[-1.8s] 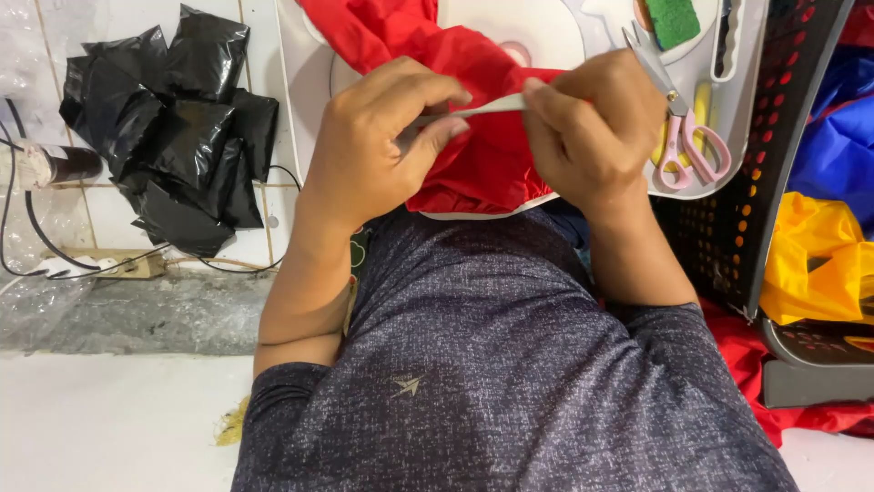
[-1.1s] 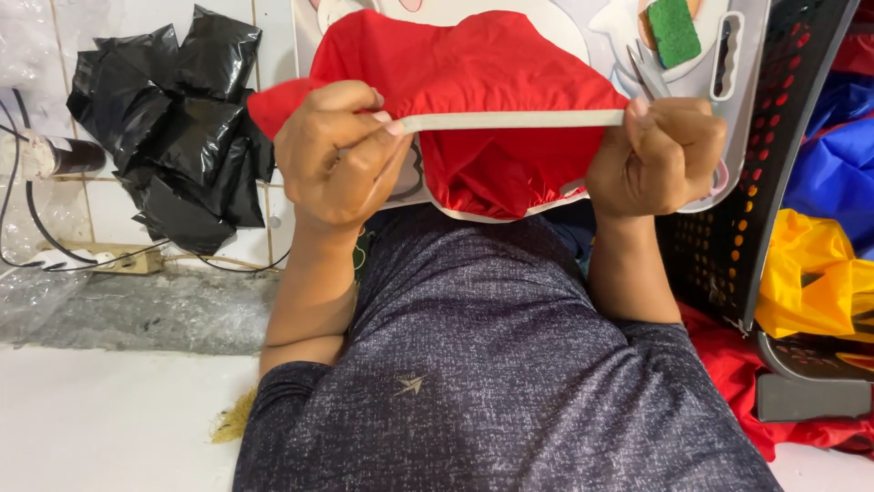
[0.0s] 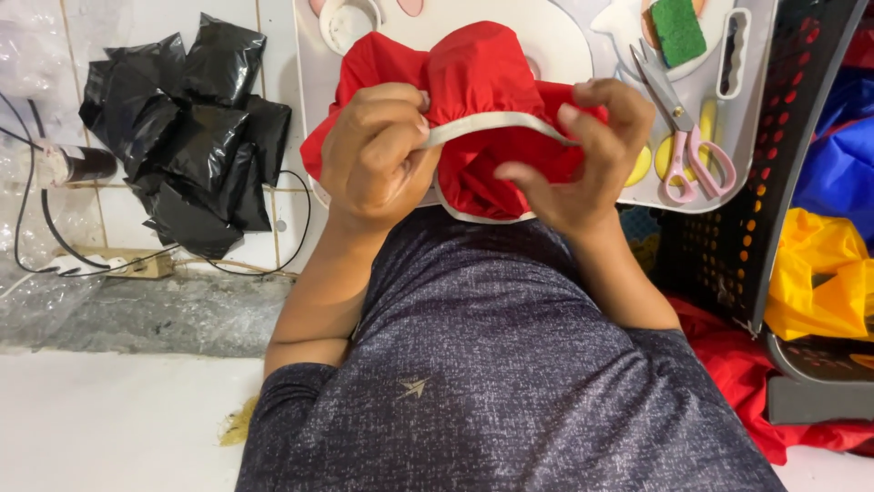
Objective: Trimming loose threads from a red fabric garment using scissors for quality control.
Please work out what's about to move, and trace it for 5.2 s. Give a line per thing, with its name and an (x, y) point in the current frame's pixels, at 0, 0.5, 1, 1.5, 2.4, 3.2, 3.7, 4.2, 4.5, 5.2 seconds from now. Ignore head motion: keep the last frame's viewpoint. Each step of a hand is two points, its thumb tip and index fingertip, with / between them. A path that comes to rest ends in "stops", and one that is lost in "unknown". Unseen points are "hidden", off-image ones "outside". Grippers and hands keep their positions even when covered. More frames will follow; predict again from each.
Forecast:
red fabric garment with white elastic trim: (464, 120) (491, 112) (498, 135) (523, 119) (545, 43) (546, 35) (545, 58) (542, 82) (547, 92) (547, 102)
left hand: (423, 101)/(412, 136) (507, 148)/(502, 132) (488, 147)/(504, 163) (489, 88)/(490, 103) outside outside (572, 109)/(547, 46) (563, 47)/(553, 25) (559, 57)/(566, 21) (562, 70)/(568, 17)
right hand: (501, 172)/(570, 112) (544, 117)/(536, 113) (531, 128)/(528, 122) (537, 104)/(540, 103) (611, 12)/(612, 10) (621, 52)/(609, 70) (625, 65)/(617, 74) (568, 76)/(616, 40) (585, 64)/(600, 58) (611, 75)/(590, 85)

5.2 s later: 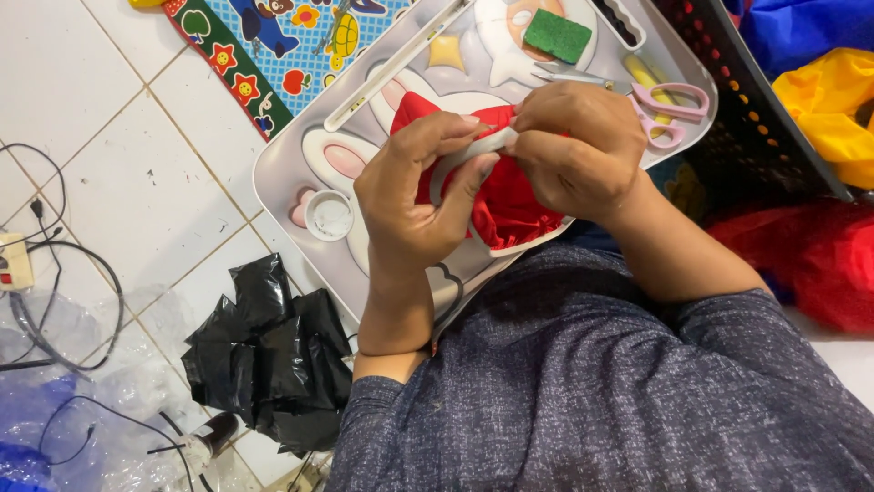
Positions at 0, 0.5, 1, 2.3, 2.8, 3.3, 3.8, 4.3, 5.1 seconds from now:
pink-handled scissors: (628, 92) (628, 92) (628, 92) (628, 92) (617, 87) (622, 99) (632, 77) (566, 126) (554, 132)
left hand: (490, 154)/(466, 125) (448, 128)/(465, 107) (444, 120)/(459, 134) (461, 134)/(460, 133) (445, 126)/(446, 121) (444, 126)/(440, 123) (442, 123)/(437, 121) (439, 130)/(433, 123) (443, 139)/(443, 123)
right hand: (527, 131)/(518, 145) (512, 111)/(507, 105) (503, 124)/(481, 118) (487, 136)/(486, 122) (664, 128)/(666, 105) (667, 146)/(668, 117) (635, 182)/(644, 121) (596, 171)/(618, 143) (606, 153)/(613, 152)

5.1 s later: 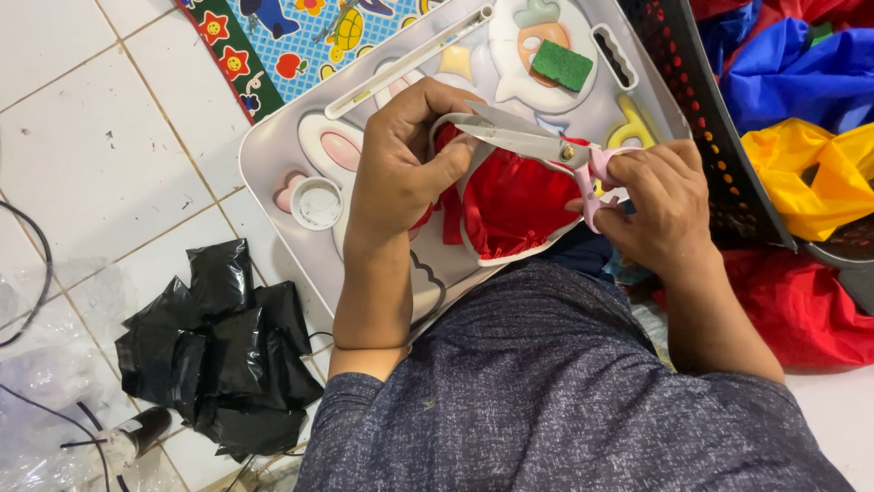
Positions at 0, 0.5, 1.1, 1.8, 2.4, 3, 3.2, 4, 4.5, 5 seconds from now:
red fabric garment with white elastic trim: (505, 184) (505, 180) (505, 184) (506, 184) (507, 187) (517, 175) (518, 177) (526, 177) (515, 178) (493, 165)
pink-handled scissors: (568, 153) (610, 140) (565, 156) (571, 148) (570, 153) (669, 80) (650, 93) (630, 103) (633, 94) (633, 94)
left hand: (469, 142)/(474, 127) (474, 131)/(469, 127) (468, 139)/(464, 128) (472, 134)/(467, 126) (480, 146)/(480, 131) (475, 139)/(474, 133) (471, 144)/(479, 133) (480, 156)/(486, 153) (509, 157)/(522, 151) (444, 137)/(449, 154)
right hand: (604, 181)/(613, 180) (578, 212)/(628, 177) (560, 198)/(601, 184) (578, 178)/(612, 187) (577, 183)/(612, 182) (655, 149)/(680, 140) (658, 152)/(668, 131) (647, 144)/(654, 136) (523, 156)/(530, 151) (574, 143)/(575, 163)

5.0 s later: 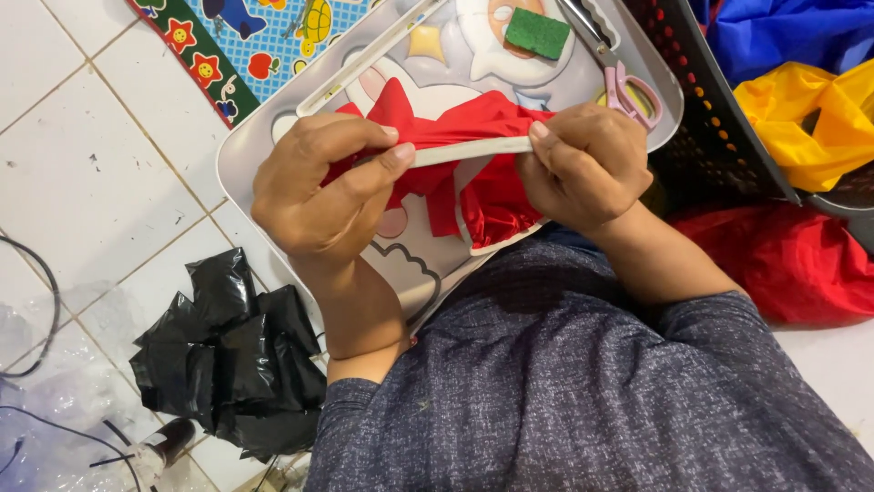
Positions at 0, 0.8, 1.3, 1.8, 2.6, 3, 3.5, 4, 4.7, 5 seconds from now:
red fabric garment with white elastic trim: (457, 157) (429, 170) (355, 190) (429, 178) (453, 192) (431, 203) (410, 201) stops
left hand: (397, 135)/(404, 152) (387, 134)/(391, 157) (278, 205)/(294, 225) (368, 209)/(373, 224) (411, 213)/(404, 217) (407, 243)/(389, 246) (403, 215)/(413, 207) (407, 226)/(415, 231) (373, 244)/(376, 238) (400, 225)/(405, 221)
right hand: (544, 122)/(547, 144) (452, 170)/(459, 154) (383, 175)/(346, 146) (487, 141)/(491, 152) (496, 143)/(500, 150) (473, 137)/(478, 149) (455, 174)/(470, 181) (469, 238)/(461, 242) (494, 133)/(491, 179) (454, 205)/(442, 201)

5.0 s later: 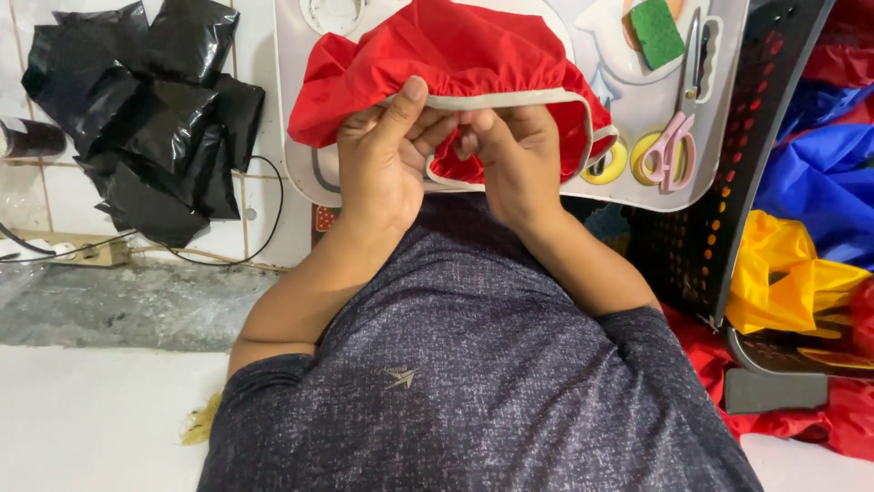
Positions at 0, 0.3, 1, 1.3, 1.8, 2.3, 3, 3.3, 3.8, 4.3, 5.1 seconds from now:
red fabric garment with white elastic trim: (451, 79) (461, 69) (454, 62) (478, 59) (488, 56) (489, 58) (485, 59) (487, 50) (492, 50) (494, 52) (519, 52)
left hand: (419, 86)/(425, 89) (366, 69)/(372, 75) (299, 49)/(326, 56) (444, 93)/(442, 91) (435, 89)/(425, 71) (428, 95)/(417, 67) (444, 93)/(419, 51) (436, 91)/(408, 47) (426, 89)/(415, 66) (415, 84)/(405, 64) (414, 29)/(430, 27)
right hand: (479, 112)/(471, 102) (495, 82)/(482, 90) (440, 162)/(447, 125) (476, 132)/(461, 89) (515, 87)/(485, 121) (537, 88)/(526, 101) (511, 97)/(500, 121) (494, 120)/(499, 120) (543, 90)/(540, 100) (573, 102)/(562, 119) (660, 62)/(648, 83)

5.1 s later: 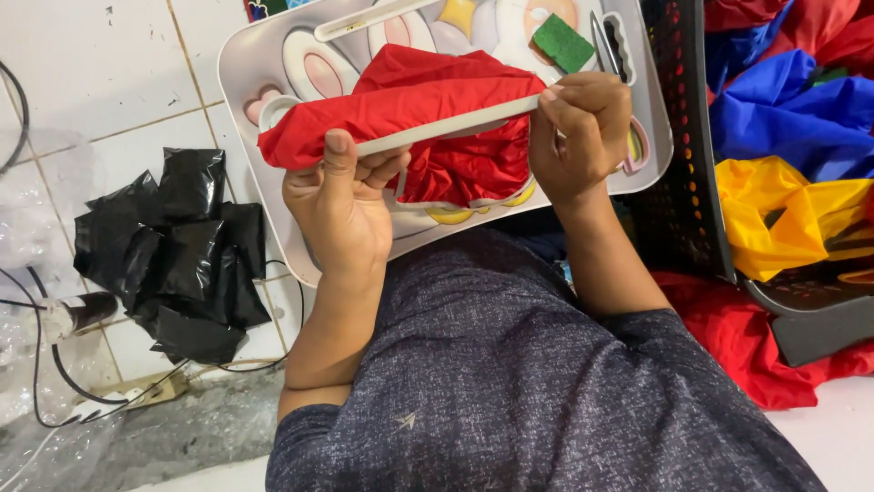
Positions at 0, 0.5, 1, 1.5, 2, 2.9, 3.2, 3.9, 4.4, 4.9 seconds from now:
red fabric garment with white elastic trim: (430, 120) (432, 119) (427, 120) (410, 120) (397, 129) (413, 136) (422, 130) (392, 131) (404, 126) (419, 128)
left hand: (338, 137)/(353, 128) (328, 138)/(345, 140) (309, 137)/(334, 133) (378, 137)/(389, 151) (360, 154)/(368, 166) (377, 161)/(380, 172) (368, 151)/(381, 160) (285, 160)/(275, 191) (341, 170)/(359, 185) (301, 157)/(309, 177)
right hand: (553, 83)/(548, 104) (530, 87)/(529, 95) (527, 83)/(530, 80) (450, 140)/(471, 128) (460, 123)/(448, 125) (527, 105)/(513, 116) (483, 127)/(487, 133) (429, 175)/(443, 173) (444, 127)/(439, 105) (511, 93)/(489, 81)

